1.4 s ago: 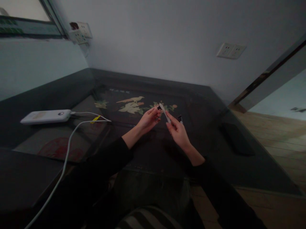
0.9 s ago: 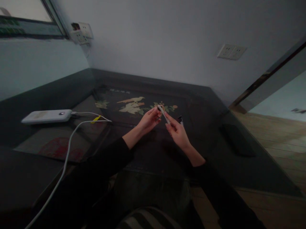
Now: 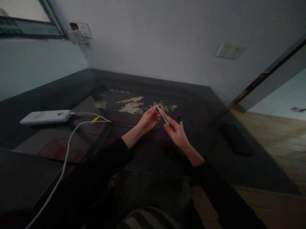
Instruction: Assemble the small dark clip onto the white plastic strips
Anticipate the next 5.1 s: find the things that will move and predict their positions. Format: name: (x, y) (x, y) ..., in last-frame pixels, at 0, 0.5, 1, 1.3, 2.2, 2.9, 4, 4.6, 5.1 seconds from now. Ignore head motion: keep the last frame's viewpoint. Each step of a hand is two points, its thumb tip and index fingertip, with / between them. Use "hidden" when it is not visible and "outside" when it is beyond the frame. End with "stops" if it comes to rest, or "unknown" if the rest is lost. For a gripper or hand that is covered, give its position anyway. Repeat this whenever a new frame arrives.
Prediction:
small dark clip: (158, 109) (159, 108) (158, 108) (159, 109) (160, 107) (162, 109) (164, 114) stops
white plastic strip: (164, 117) (168, 115) (164, 117) (165, 117) (175, 120) (166, 137) (163, 140) stops
left hand: (158, 107)/(159, 107) (158, 108)/(159, 109) (158, 107)/(160, 107) (158, 107)/(158, 111) (159, 108)/(160, 106) (164, 114)/(161, 108) (167, 119)/(165, 113) stops
right hand: (164, 125)/(162, 113) (168, 123)/(166, 110) (164, 126)/(162, 113) (165, 124)/(163, 112) (173, 119)/(172, 118) (162, 133)/(161, 122) (160, 133)/(158, 128) (159, 134)/(155, 130) (165, 127)/(162, 126)

